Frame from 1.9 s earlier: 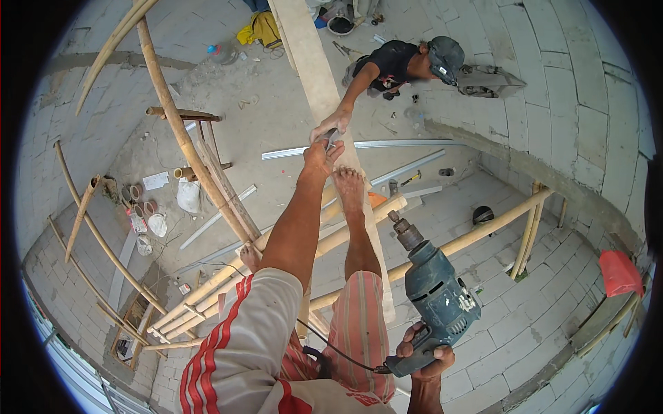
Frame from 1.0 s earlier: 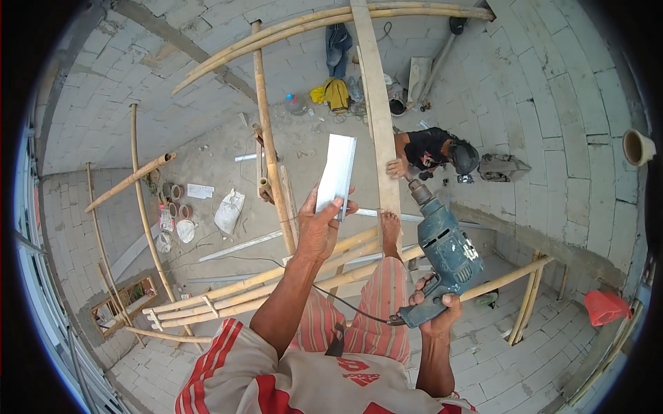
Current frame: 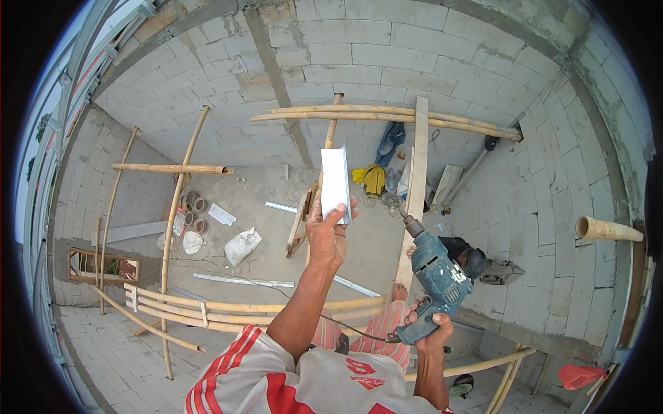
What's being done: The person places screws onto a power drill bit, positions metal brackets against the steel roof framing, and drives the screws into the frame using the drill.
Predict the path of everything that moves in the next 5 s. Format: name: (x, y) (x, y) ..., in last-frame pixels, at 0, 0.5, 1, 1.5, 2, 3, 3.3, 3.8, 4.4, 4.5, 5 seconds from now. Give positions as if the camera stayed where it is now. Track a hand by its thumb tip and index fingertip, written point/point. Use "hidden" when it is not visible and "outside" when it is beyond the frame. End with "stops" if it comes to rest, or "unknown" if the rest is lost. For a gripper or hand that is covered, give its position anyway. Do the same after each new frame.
blue-green power drill: (440, 277) (433, 274) (431, 278) (425, 272) (424, 270) (426, 271) (423, 268) (429, 266) (434, 256) (436, 256) (447, 233)
silver metal bracket: (336, 185) (315, 179) (305, 193) (285, 162) outside hidden hidden hidden hidden hidden (318, 145)
left hand: (342, 206)/(334, 190) (323, 201)/(318, 181) (317, 198)/(308, 180) (291, 168)/(283, 152) outside unknown
right hand: (437, 316)/(422, 299) (433, 317)/(416, 298) (432, 324)/(414, 301) (425, 326)/(406, 302) (421, 322)/(407, 296) (420, 315)/(410, 292) (419, 312)/(407, 293) (425, 298)/(420, 282) (434, 291)/(424, 276) (436, 292)/(425, 277) (444, 284)/(431, 254)

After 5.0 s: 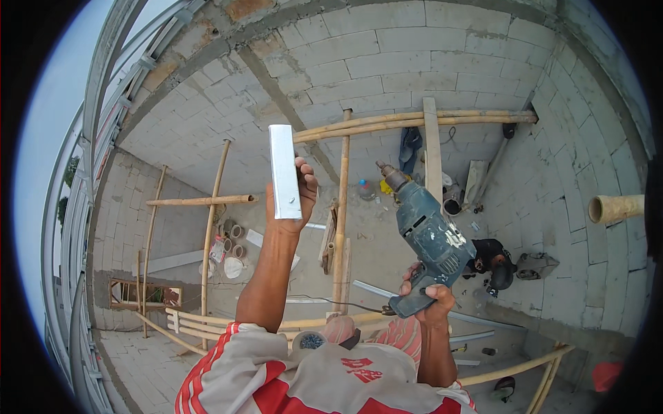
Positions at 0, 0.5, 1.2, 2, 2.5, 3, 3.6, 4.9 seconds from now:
blue-green power drill: (432, 236) (379, 237) (400, 265) (375, 269) (364, 272) (365, 270) (374, 264) (360, 297)
silver metal bracket: (284, 172) (334, 236) (313, 240) (351, 277) (335, 272) (321, 267) (318, 265) (269, 243)
left hand: (278, 159)/(289, 147) (333, 212)/(346, 205) (304, 230)/(315, 221) (365, 286)/(362, 268) (359, 297)/(351, 257) (332, 269)/(333, 257) (326, 268)/(324, 255) (257, 237)/(258, 226)
right hand: (431, 289)/(420, 259) (393, 282)/(369, 263) (409, 316)/(385, 294) (387, 320)/(363, 295) (374, 323)/(357, 295) (377, 324)/(357, 299) (390, 317)/(362, 297) (352, 349)/(354, 318)

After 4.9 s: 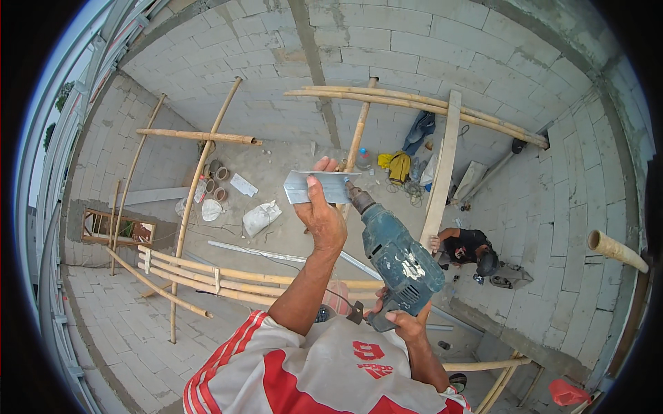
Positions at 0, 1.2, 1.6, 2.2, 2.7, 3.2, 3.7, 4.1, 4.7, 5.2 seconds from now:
blue-green power drill: (402, 261) (422, 248) (422, 248) (426, 253) (427, 254) (425, 253) (425, 251) (428, 253) (430, 254) (438, 254)
silver metal bracket: (321, 187) (346, 184) (344, 181) (346, 181) (340, 175) (343, 177) (342, 178) (344, 176) (340, 173) (324, 146)
left hand: (312, 178)/(308, 167) (339, 182)/(331, 173) (336, 180)/(327, 173) (337, 181)/(327, 171) (331, 175)/(323, 165) (332, 178)/(322, 168) (334, 179)/(324, 170) (335, 177)/(324, 167) (330, 171)/(322, 160) (311, 139)/(299, 117)
right hand: (388, 314)/(391, 282) (414, 308)/(394, 278) (414, 308)/(395, 278) (411, 314)/(395, 283) (411, 315)/(395, 284) (411, 316)/(394, 282) (410, 313)/(393, 281) (411, 316)/(398, 284) (411, 317)/(399, 283) (418, 317)/(405, 279)

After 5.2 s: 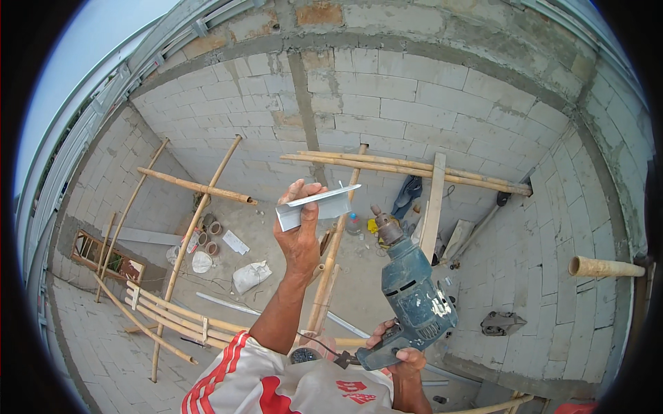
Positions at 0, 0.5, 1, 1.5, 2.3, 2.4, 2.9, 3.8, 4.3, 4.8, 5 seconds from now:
blue-green power drill: (416, 298) (419, 284) (411, 278) (416, 276) (414, 281) (425, 282) (459, 257) (444, 267) (451, 268) (463, 268) (457, 256)
silver metal bracket: (317, 207) (289, 97) outside outside outside outside outside outside outside outside outside
left hand: (307, 201)/(298, 182) (290, 81)/(281, 77) outside outside outside outside outside outside outside outside outside
right hand: (401, 354)/(387, 322) (398, 344)/(387, 310) (389, 339)/(381, 304) (389, 339)/(385, 303) (391, 333)/(388, 304) (398, 331)/(394, 303) (427, 315)/(426, 282) (422, 322)/(424, 284) (431, 309)/(439, 284) (440, 305)/(446, 281) (440, 300)/(439, 274)

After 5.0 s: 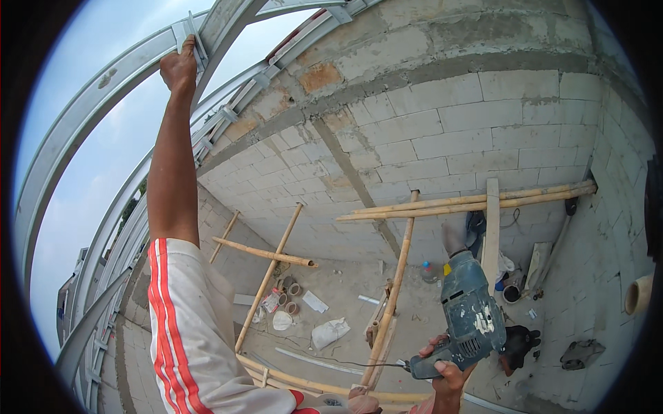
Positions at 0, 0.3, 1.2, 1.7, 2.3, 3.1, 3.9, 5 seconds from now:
blue-green power drill: (471, 310) (465, 307) (432, 308) (419, 304) (396, 317) (399, 322) (407, 311) (415, 317)
silver metal bracket: (191, 43) (204, 41) (344, 354) (366, 360) (306, 274) (330, 252) (228, 54) (200, 43)
left hand: (200, 35)/(193, 65) (208, 44)/(211, 57) (324, 349)/(330, 339) (349, 361)/(364, 354) (312, 269)/(334, 278) (331, 259)/(355, 253) (233, 59)/(240, 65) (198, 44)/(197, 52)
right hand: (440, 364)/(453, 333) (428, 366)/(444, 325) (408, 372)/(410, 319) (401, 376)/(409, 317) (389, 386)/(385, 330) (386, 377)/(371, 342) (385, 372)/(384, 338) (394, 365)/(399, 339)

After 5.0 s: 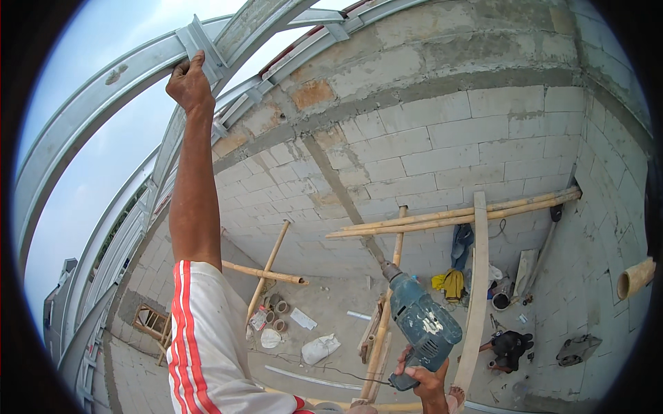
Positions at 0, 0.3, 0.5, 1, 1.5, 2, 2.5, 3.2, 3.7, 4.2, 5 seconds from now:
blue-green power drill: (425, 323) (438, 314) (442, 310) (438, 306) (420, 257) (240, 102) (209, 84) (196, 87) (158, 90) (148, 93) (154, 78)
silver metal bracket: (203, 51) (196, 53) (195, 52) (200, 50) (219, 45) (234, 35) (229, 31) (233, 28) (230, 32) (241, 22) (246, 40)
left hand: (200, 52)/(198, 61) (195, 55)/(192, 64) (195, 54)/(192, 65) (199, 53)/(196, 63) (214, 48)/(215, 59) (226, 42)/(227, 46) (220, 43)/(225, 44) (223, 41)/(232, 38) (214, 48)/(235, 33) (234, 39)/(249, 36) (234, 34)/(249, 34)
right hand: (411, 370)/(411, 345) (424, 360)/(423, 340) (430, 355)/(429, 336) (425, 352)/(424, 334) (399, 329)/(410, 291) (253, 222)/(276, 197) (221, 156)/(251, 150) (209, 150)/(238, 143) (168, 139)/(199, 125) (156, 140)/(183, 124) (158, 117)/(188, 103)

